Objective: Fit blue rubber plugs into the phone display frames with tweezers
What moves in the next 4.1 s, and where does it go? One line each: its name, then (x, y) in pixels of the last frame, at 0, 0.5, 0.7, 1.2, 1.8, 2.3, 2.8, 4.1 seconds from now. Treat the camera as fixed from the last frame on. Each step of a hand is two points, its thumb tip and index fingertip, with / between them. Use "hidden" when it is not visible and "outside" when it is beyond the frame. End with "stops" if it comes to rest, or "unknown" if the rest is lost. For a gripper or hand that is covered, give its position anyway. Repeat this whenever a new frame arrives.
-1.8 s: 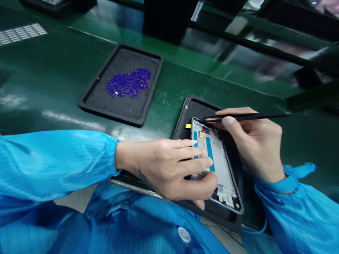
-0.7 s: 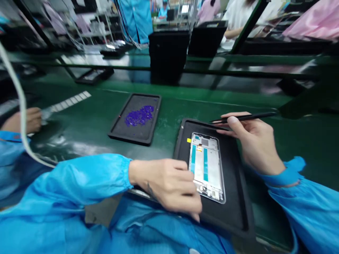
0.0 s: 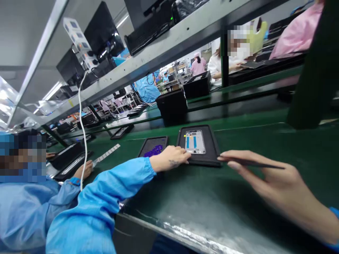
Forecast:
black tweezers: (249, 162) (227, 185) (227, 182) (229, 175) stops
black foam tray: (198, 146) (196, 122) (195, 122) (165, 128) stops
silver phone display frame: (195, 142) (192, 121) (191, 121) (165, 127) stops
left hand: (189, 162)/(186, 158) (188, 135)/(187, 129) (194, 141)/(192, 135) (213, 188)/(210, 188) (216, 195)/(205, 198) (213, 189)/(207, 198) (210, 191)/(211, 194) (211, 192)/(212, 197)
right hand: (230, 164)/(222, 158) (219, 186)/(210, 182) (218, 181)/(212, 180) (218, 175)/(214, 181) (217, 176)/(215, 184) stops

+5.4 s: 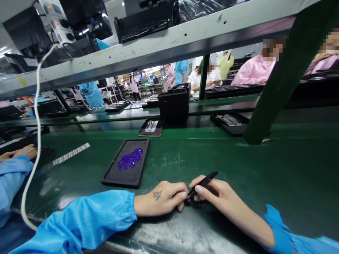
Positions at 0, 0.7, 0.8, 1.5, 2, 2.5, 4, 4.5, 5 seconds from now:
black tweezers: (202, 185) (197, 230) (196, 239) (197, 240) (231, 176) (198, 154) hidden hidden hidden
black foam tray: (230, 123) (230, 123) (230, 123) (214, 127) (186, 174) (182, 221) (187, 219) stops
silver phone display frame: (230, 120) (230, 120) (230, 120) (211, 123) (179, 159) (170, 190) (175, 207) stops
left hand: (186, 194)/(185, 202) (200, 164)/(198, 163) (213, 151)/(213, 148) (203, 138)/(203, 133) (163, 190)/(165, 190) (177, 223)/(174, 217) (126, 162)/(129, 163) stops
right hand: (193, 185)/(190, 191) (190, 234)/(187, 227) (189, 238)/(188, 230) (190, 238)/(188, 229) (207, 173)/(201, 169) (189, 152)/(189, 155) unknown

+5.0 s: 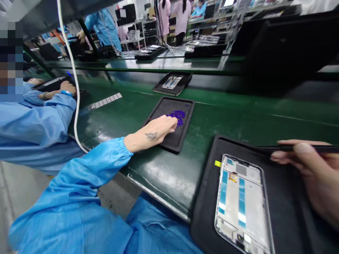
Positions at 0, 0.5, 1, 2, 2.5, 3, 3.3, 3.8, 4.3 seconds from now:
black tweezers: hidden outside (317, 181) (319, 174) (307, 156) (291, 156) (289, 159) stops
silver phone display frame: (243, 205) (243, 205) (243, 205) (243, 205) (244, 212) (258, 212) (262, 215) (256, 209) (264, 216)
small blue rubber plug: hidden (243, 166) (243, 167) (245, 165) (258, 157) (235, 162) (232, 162) (232, 161) hidden
left hand: (173, 129)/(173, 133) (252, 162)/(243, 165) (253, 168)/(243, 165) (253, 164)/(243, 159) outside/(259, 250) (254, 253)/outside (262, 252)/(259, 238) (263, 249)/(257, 243) (257, 240)/(260, 240)

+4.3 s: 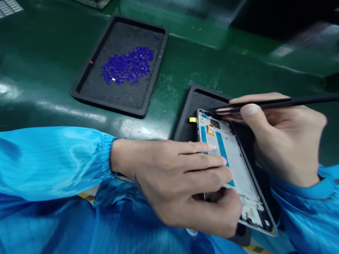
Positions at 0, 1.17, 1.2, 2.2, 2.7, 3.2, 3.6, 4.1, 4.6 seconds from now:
black tweezers: (275, 104) (275, 106) (275, 106) (271, 109) (291, 105) (323, 98) outside (312, 189) (268, 157)
black foam tray: (215, 162) (215, 162) (215, 162) (215, 162) (215, 162) (223, 177) (233, 171) (251, 32) outside
silver phone display frame: (230, 169) (232, 172) (232, 172) (233, 172) (230, 166) (262, 197) (280, 189) (265, 15) outside
left hand: (221, 197)/(223, 192) (224, 212)/(210, 189) (224, 212)/(210, 189) (225, 222)/(222, 189) (218, 211)/(220, 188) (204, 227)/(196, 193) (189, 196)/(177, 180) (209, 64)/(212, 51) (231, 62)/(232, 49)
right hand: (241, 103)/(230, 103) (241, 104)/(229, 104) (240, 104)/(228, 105) (236, 106)/(224, 107) (248, 103)/(239, 101) (283, 91)/(270, 89) outside (309, 185)/(283, 170) (265, 159)/(241, 150)

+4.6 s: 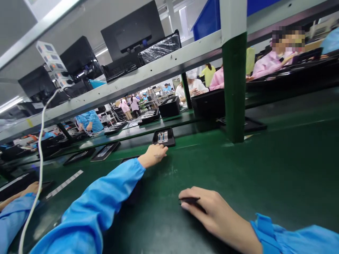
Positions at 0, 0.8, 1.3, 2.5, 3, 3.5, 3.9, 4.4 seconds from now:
black tweezers: (190, 200) (187, 196) (187, 196) (192, 232) (193, 229) (194, 226) (195, 224) (184, 158)
black foam tray: (164, 138) (150, 142) stops
silver phone display frame: (163, 137) (150, 141) stops
black foam tray: hidden (211, 130) (211, 130) (211, 130) (211, 130) (209, 131) (188, 143) (164, 218)
silver phone display frame: hidden (212, 127) (212, 127) (212, 127) (212, 127) (205, 128) (185, 140) (160, 202)
left hand: (167, 158)/(165, 154) (177, 210)/(175, 222) (176, 208)/(173, 221) (178, 205)/(176, 214) (207, 148)/(208, 144) (205, 142)/(204, 136) (180, 153)/(180, 149) outside
right hand: (183, 200)/(180, 203) (178, 202)/(177, 204) (177, 203)/(176, 204) (183, 232)/(174, 227) outside unknown

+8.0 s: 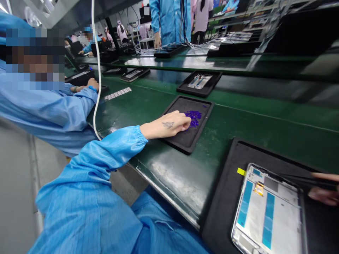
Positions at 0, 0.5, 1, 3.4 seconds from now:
left hand: (185, 126)/(184, 130) (187, 129)/(185, 132) (309, 188)/(288, 186) unknown

